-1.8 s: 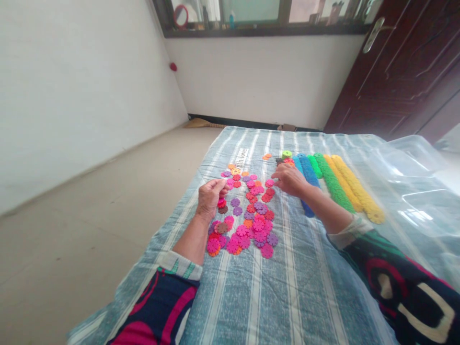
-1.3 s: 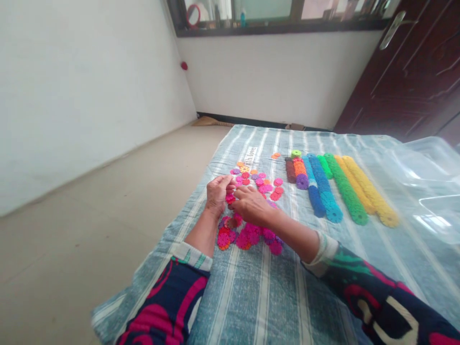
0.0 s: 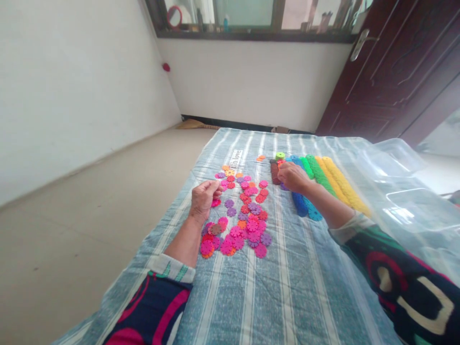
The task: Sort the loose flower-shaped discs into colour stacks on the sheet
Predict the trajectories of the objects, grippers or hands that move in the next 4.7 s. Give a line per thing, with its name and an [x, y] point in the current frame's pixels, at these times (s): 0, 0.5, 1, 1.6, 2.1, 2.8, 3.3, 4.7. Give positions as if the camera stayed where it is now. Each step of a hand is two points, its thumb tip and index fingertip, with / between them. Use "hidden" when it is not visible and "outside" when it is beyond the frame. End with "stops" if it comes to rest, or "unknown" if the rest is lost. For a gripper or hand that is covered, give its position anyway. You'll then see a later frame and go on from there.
brown flower-shaped disc: [216, 229] [216, 229] [217, 231] [233, 212] [281, 180] [274, 180] stops
left hand: [221, 181]/[221, 187] [221, 182]/[222, 188] [222, 181]/[222, 189] [222, 182]/[222, 188] [221, 182]/[222, 187] [222, 182]/[222, 188] [221, 182]/[221, 187] [210, 241]/[204, 232]
right hand: [282, 176]/[282, 183] [277, 179]/[278, 185] [222, 234]/[223, 233] [235, 211]/[234, 214] [283, 178]/[282, 184] [273, 184]/[270, 186] [271, 208]/[268, 210] [287, 232]/[288, 240]

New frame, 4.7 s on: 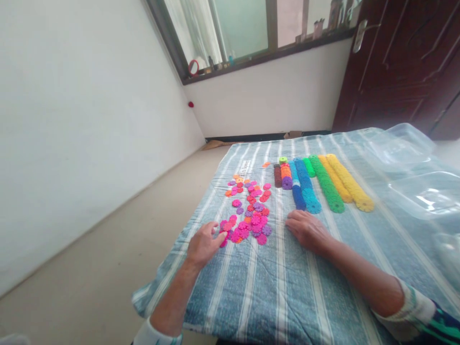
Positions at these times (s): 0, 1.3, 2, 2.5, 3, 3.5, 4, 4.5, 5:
left hand: [224, 234]/[220, 228] [260, 226]/[265, 221] [256, 209]/[263, 206] [263, 197]/[268, 198] [260, 199]/[262, 200] stops

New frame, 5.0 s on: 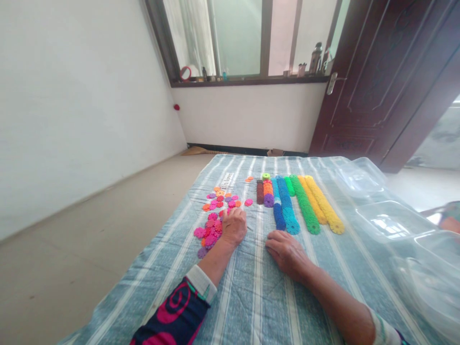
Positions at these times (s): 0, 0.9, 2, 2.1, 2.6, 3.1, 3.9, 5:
left hand: [242, 217]/[245, 220] [243, 218]/[245, 221] [242, 216]/[244, 220] [242, 217]/[243, 219] [242, 215]/[242, 218] [240, 215]/[242, 217] [241, 216]/[243, 217] [251, 224]/[257, 220]
right hand: [268, 246]/[270, 255] [268, 247]/[269, 254] [267, 246]/[269, 254] [267, 246]/[270, 254] [282, 227]/[276, 230] [280, 230]/[273, 236] [273, 240]/[275, 253] [274, 242]/[275, 255]

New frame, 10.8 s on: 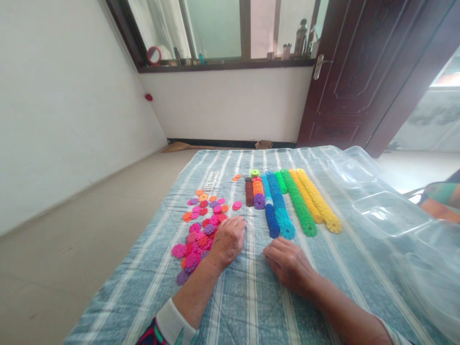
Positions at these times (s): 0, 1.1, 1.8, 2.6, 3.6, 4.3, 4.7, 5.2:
left hand: [242, 230]/[248, 225] [254, 239]/[249, 224] stops

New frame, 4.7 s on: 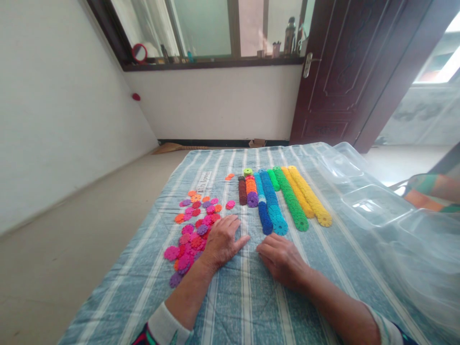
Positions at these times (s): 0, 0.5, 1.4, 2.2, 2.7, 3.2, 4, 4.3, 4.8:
left hand: [247, 236]/[244, 225] [248, 236]/[243, 224] [247, 237]/[244, 224] [246, 236]/[244, 227] [241, 243]/[242, 233] [239, 245]/[239, 237] [234, 243]/[237, 237] [207, 230]/[213, 226] [196, 232]/[197, 230]

